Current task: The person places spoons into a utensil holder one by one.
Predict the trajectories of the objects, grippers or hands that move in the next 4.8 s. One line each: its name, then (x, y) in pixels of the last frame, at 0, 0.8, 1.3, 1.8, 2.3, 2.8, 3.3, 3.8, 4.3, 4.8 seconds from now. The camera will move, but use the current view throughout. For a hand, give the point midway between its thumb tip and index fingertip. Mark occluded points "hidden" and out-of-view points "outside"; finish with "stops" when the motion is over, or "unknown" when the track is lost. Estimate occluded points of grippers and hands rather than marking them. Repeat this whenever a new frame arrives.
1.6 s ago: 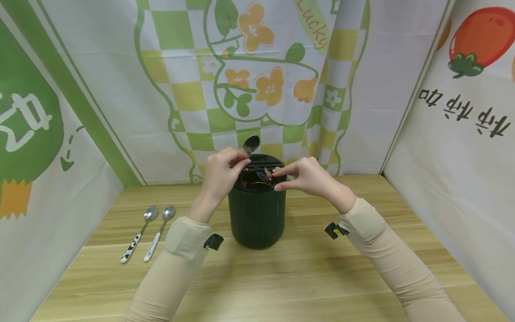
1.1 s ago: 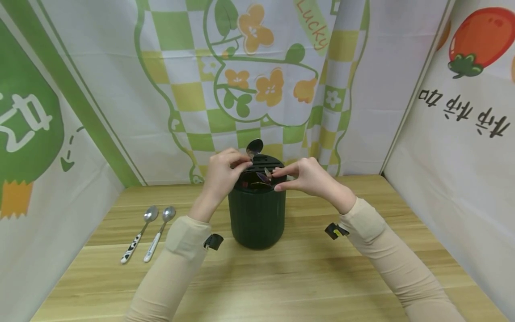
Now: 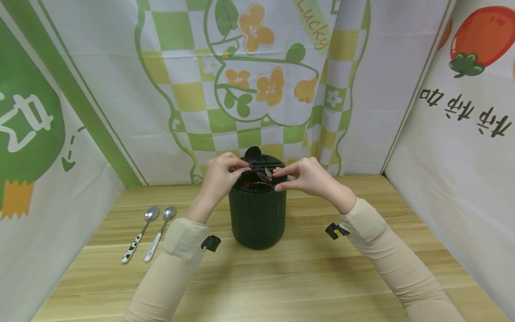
metal spoon with white handle: (160, 233) (160, 233) (160, 233) (160, 233) (160, 233) (160, 233) (160, 233) (166, 218) stops
left hand: (244, 168) (230, 168) (204, 176) (188, 188) (176, 199) (168, 209) (166, 214) (160, 221) stops

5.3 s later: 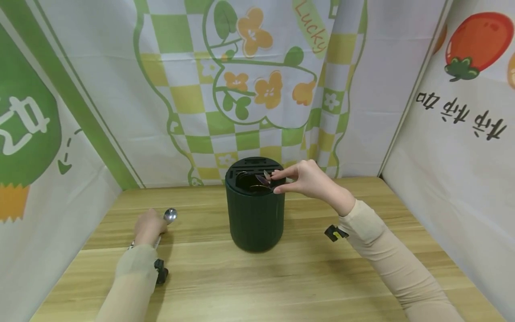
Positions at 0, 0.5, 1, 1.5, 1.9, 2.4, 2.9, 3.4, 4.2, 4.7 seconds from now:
metal spoon with white handle: (164, 224) (164, 230) (165, 229) (167, 226) (169, 223) (172, 219) (176, 212) (183, 203) (191, 190) (197, 181)
left hand: (157, 228) (162, 229) (164, 226) (162, 219) (167, 214) (170, 209) (174, 201) (178, 192) (188, 181) (194, 172)

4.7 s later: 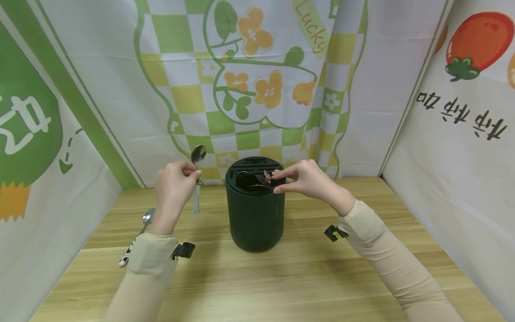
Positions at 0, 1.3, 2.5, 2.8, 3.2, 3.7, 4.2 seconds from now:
metal spoon with white handle: (197, 181) (214, 161) (227, 148) (230, 149) (235, 152) (245, 159) (243, 163)
left hand: (194, 172) (209, 152) (221, 140) (225, 141) (230, 145) (240, 152) (240, 158)

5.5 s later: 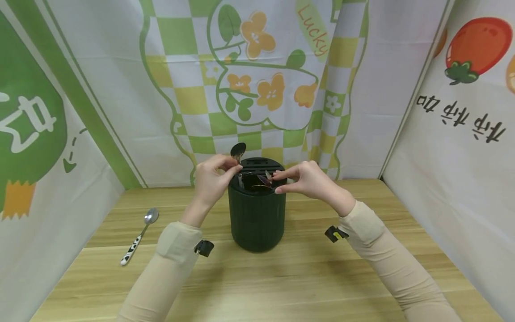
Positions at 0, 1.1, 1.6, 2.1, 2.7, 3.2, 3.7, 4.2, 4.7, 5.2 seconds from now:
left hand: (234, 166) (236, 171) (237, 171) (235, 166) (208, 173) (188, 184) (170, 197) (156, 208) (145, 220) (142, 228)

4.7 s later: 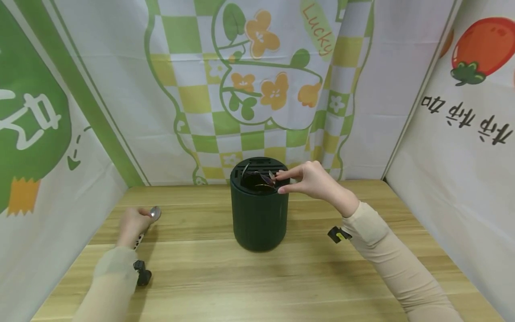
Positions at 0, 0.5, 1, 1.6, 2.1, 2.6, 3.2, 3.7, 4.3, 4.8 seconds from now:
metal spoon with cow-print handle: (142, 235) (145, 233) (148, 232) (150, 231) (149, 230) (150, 230) (156, 229) (165, 225) (171, 222) (179, 216)
left hand: (148, 218) (145, 226) (144, 226) (144, 227) (145, 226) (147, 225) (149, 224) (154, 222) (159, 216) (166, 209)

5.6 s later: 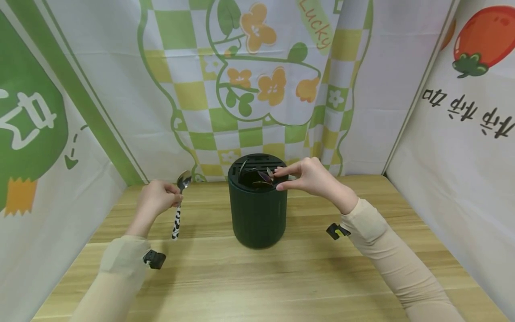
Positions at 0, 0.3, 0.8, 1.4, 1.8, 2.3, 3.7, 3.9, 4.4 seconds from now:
metal spoon with cow-print handle: (179, 206) (182, 203) (188, 195) (194, 185) (199, 179) (205, 172) (226, 148) (229, 146) (237, 147)
left hand: (176, 196) (178, 194) (184, 186) (190, 178) (195, 172) (201, 166) (221, 140) (223, 138) (231, 140)

